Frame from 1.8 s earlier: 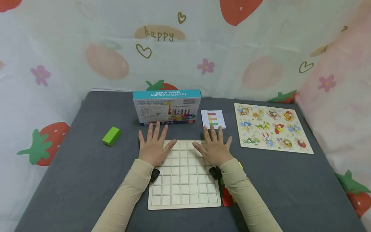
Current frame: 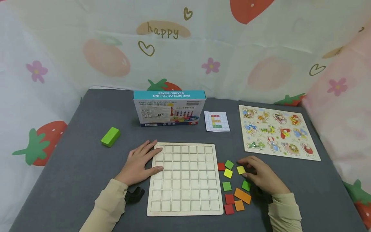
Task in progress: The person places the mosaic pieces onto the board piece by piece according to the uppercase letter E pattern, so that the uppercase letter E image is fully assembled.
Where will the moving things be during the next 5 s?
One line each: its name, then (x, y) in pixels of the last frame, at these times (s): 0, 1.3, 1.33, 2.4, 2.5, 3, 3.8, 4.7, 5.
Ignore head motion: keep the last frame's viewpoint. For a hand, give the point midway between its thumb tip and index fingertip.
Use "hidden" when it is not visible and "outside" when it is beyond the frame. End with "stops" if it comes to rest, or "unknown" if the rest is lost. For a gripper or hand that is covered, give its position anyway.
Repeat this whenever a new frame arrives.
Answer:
yellow square tile: (241, 170) (180, 156) stops
green square tile: (229, 164) (229, 164) (229, 164) (229, 164) (229, 164) (229, 164) (230, 164) (201, 157) (189, 158)
right hand: (234, 165) (178, 155) (177, 154) (174, 155) (174, 155) (195, 150) (224, 162) (199, 157) (188, 157)

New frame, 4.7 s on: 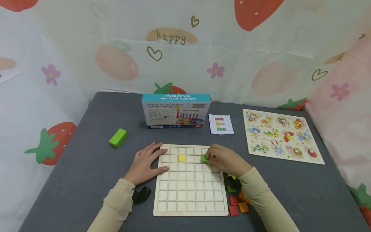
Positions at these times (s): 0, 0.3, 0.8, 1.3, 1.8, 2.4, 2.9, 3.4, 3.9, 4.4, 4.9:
green square tile: (205, 159) (193, 159) (190, 158) stops
green square tile: hidden hidden hidden hidden hidden (250, 186) (251, 186) (251, 183) (226, 170) (200, 160) (198, 158)
right hand: (203, 158) (193, 159) (189, 158) (188, 157) (213, 160) (241, 181) (239, 181) (242, 180) (223, 170) (199, 160) (196, 158)

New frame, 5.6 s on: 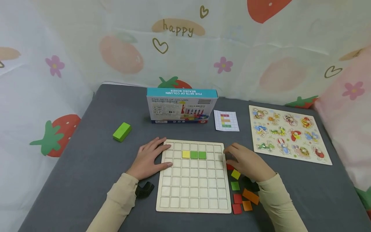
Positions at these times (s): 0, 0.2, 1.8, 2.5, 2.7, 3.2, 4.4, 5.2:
red square tile: (230, 168) (230, 168) (229, 155) (193, 162) (188, 164) stops
yellow square tile: (236, 174) (236, 174) (236, 174) (236, 174) (236, 174) (236, 174) (236, 171) (226, 164)
right hand: (219, 156) (226, 165) (223, 155) (192, 159) (188, 160) (185, 160) (227, 168) (222, 163)

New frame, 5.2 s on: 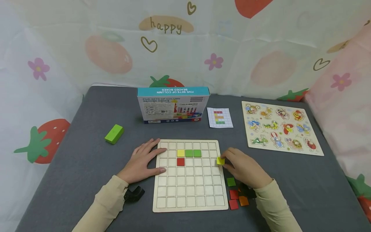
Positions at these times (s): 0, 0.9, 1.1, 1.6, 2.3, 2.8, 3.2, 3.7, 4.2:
yellow square tile: (221, 161) (187, 171) (185, 172) (182, 171) stops
orange square tile: (242, 189) hidden hidden hidden hidden hidden (243, 189) (243, 188) (243, 181)
right hand: (217, 160) (186, 169) (185, 169) (182, 169) (180, 169) (216, 168) (235, 182) (234, 183) (235, 178)

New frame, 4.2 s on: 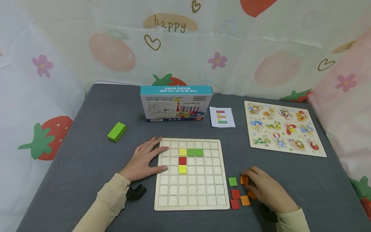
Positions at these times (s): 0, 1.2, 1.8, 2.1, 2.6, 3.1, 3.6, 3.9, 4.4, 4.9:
orange square tile: (245, 180) (198, 167) (192, 170) stops
orange square tile: (252, 195) (252, 195) (252, 195) (252, 195) (252, 195) (252, 195) (252, 192) (250, 183) hidden hidden
orange square tile: (245, 200) hidden hidden hidden hidden (243, 200) (243, 193) (240, 181) (238, 174) (236, 169)
green square tile: (232, 182) (232, 182) (232, 182) (232, 182) (232, 182) (232, 182) (232, 182) (232, 182) (230, 180) (228, 171)
red square tile: (235, 194) (235, 194) (235, 194) (235, 194) (235, 194) (235, 194) (235, 194) (235, 194) (235, 194) (233, 179)
red square tile: (235, 204) (235, 204) (235, 204) (235, 204) (235, 204) (235, 204) (235, 204) (235, 204) (234, 203) (233, 188)
right hand: (236, 178) (197, 166) (189, 168) (189, 168) (207, 171) (232, 187) (235, 189) (233, 179) (228, 185) (226, 179)

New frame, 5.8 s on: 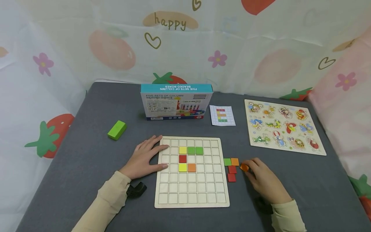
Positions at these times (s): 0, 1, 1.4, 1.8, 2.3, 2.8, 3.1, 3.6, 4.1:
orange square tile: (245, 168) (210, 168) (202, 168) stops
right hand: (236, 165) (208, 167) (200, 167) (198, 166) (197, 166) (205, 164) (225, 159) stops

